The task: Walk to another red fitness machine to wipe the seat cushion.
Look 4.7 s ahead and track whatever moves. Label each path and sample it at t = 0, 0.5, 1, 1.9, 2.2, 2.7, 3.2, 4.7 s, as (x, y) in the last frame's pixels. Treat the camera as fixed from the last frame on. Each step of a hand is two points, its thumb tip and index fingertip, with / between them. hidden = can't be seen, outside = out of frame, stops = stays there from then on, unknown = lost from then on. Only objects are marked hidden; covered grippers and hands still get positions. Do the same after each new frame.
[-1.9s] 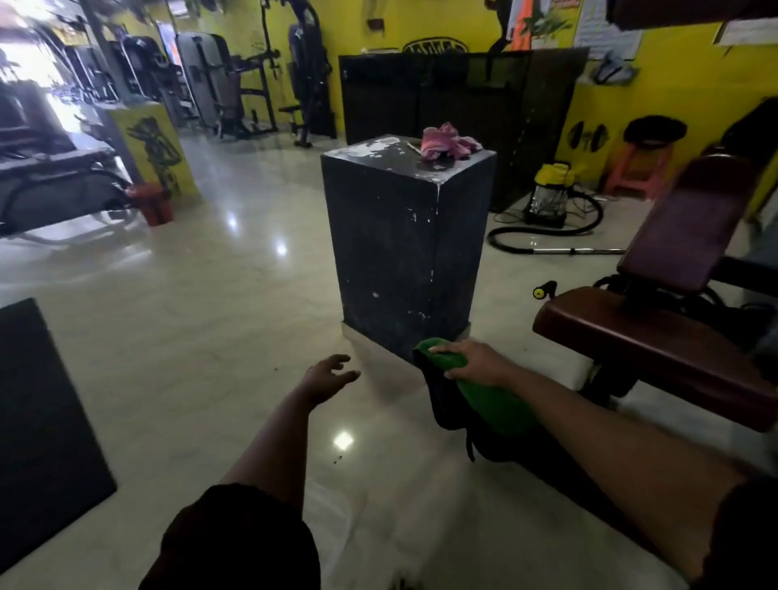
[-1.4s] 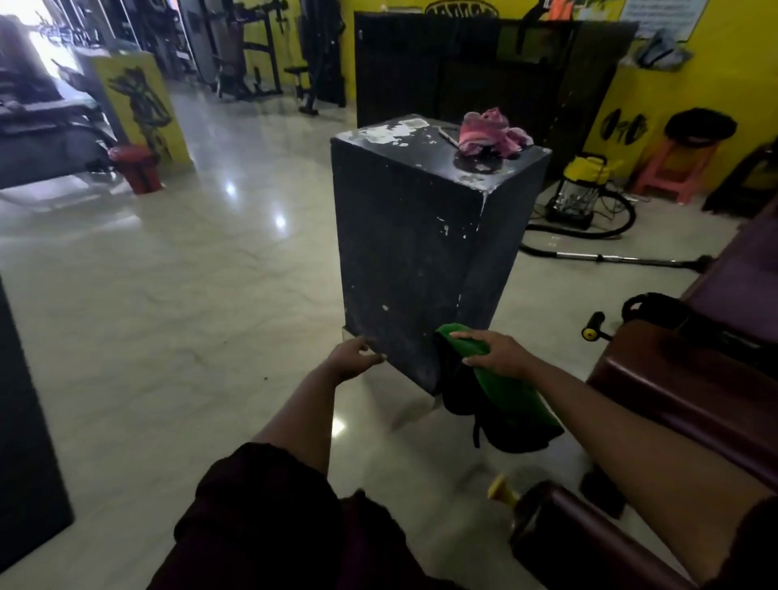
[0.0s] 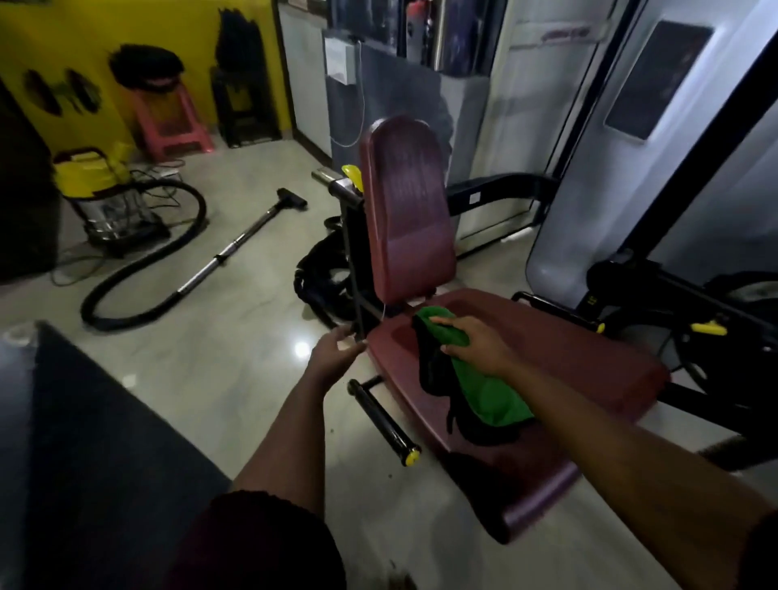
green and black cleaning cloth: (472, 383) (445, 290) (422, 219) (415, 193) (400, 150) (405, 150) (426, 150) (410, 273)
left hand: (366, 341)/(352, 326) (375, 233)/(353, 224) (388, 157)/(366, 150) (377, 150)/(363, 133) (377, 150)/(362, 143) (376, 160)/(361, 142) (377, 163)/(361, 139) (395, 206)/(363, 175)
right hand: (443, 351)/(435, 317) (433, 261)/(435, 233) (430, 204)/(442, 180) (421, 176)/(435, 172) (390, 137)/(401, 121) (398, 127)/(407, 113) (421, 120)/(430, 115) (433, 249)/(445, 260)

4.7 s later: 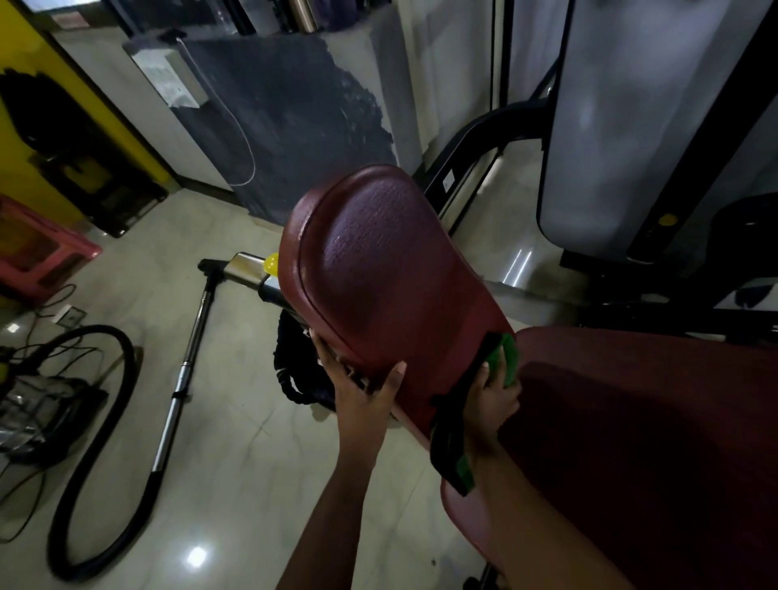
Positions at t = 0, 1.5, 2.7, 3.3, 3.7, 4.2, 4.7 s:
green and black cleaning cloth: (468, 408) (453, 475) (476, 330) (470, 345) (423, 300) (376, 263) (376, 221)
left hand: (410, 361)/(317, 322) (407, 371)/(318, 331) (408, 372)/(323, 339) (400, 360)/(321, 331) (368, 341)/(308, 311) (358, 343)/(302, 311) (376, 342)/(304, 312)
right hand: (489, 359)/(502, 347) (476, 424)/(495, 404) (473, 299)/(484, 274) (489, 316)/(492, 286) (392, 291)/(385, 251) (326, 286)/(301, 252) (311, 210)/(303, 190)

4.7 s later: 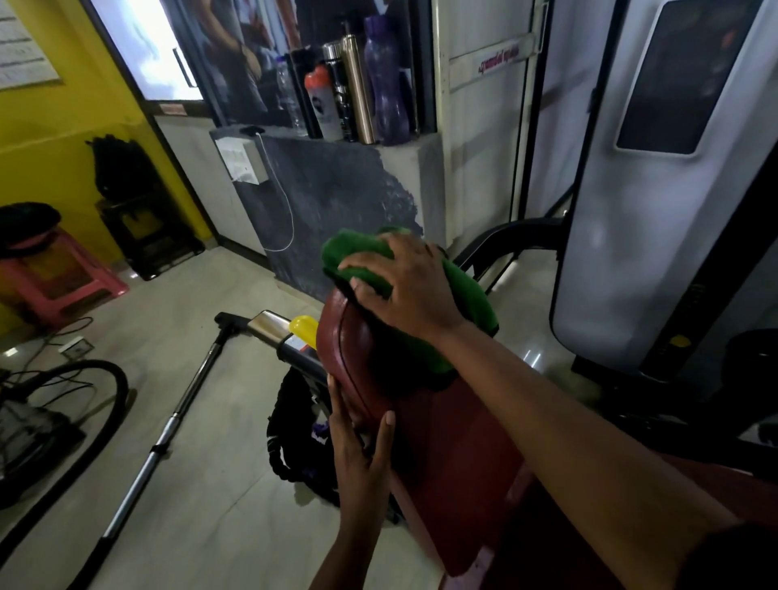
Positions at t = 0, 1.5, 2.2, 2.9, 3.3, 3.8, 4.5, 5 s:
green and black cleaning cloth: (413, 298) (474, 546) (419, 435) (487, 466) (460, 365) (503, 466) (449, 327) (488, 357)
left hand: (398, 413)/(333, 372) (395, 412)/(331, 375) (360, 412)/(333, 373) (411, 425)/(338, 375) (409, 429)/(337, 379) (414, 427)/(340, 379) (411, 423)/(336, 376) (412, 433)/(339, 381)
right hand: (358, 280)/(352, 262) (499, 482)/(521, 486) (383, 410)/(404, 374) (496, 417)/(503, 390) (443, 339)/(456, 309) (520, 421)/(531, 413) (424, 286)/(428, 257) (486, 308)/(472, 309)

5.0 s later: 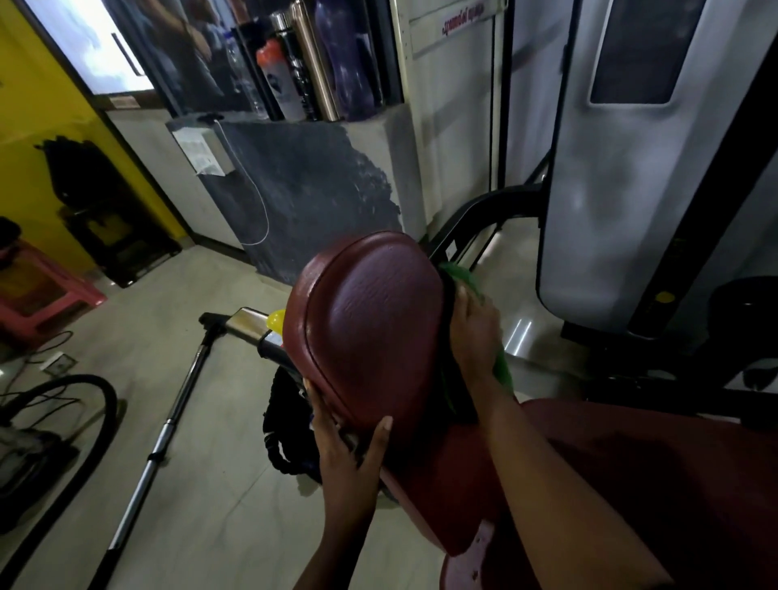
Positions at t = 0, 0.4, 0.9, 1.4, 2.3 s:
green and black cleaning cloth: (472, 335) (508, 438) (592, 574) outside hidden
left hand: (395, 424)/(311, 378) (395, 416)/(312, 379) (405, 496)/(376, 446) outside unknown
right hand: (465, 284)/(451, 286) (521, 376)/(521, 381) (557, 483)/(558, 451) outside unknown

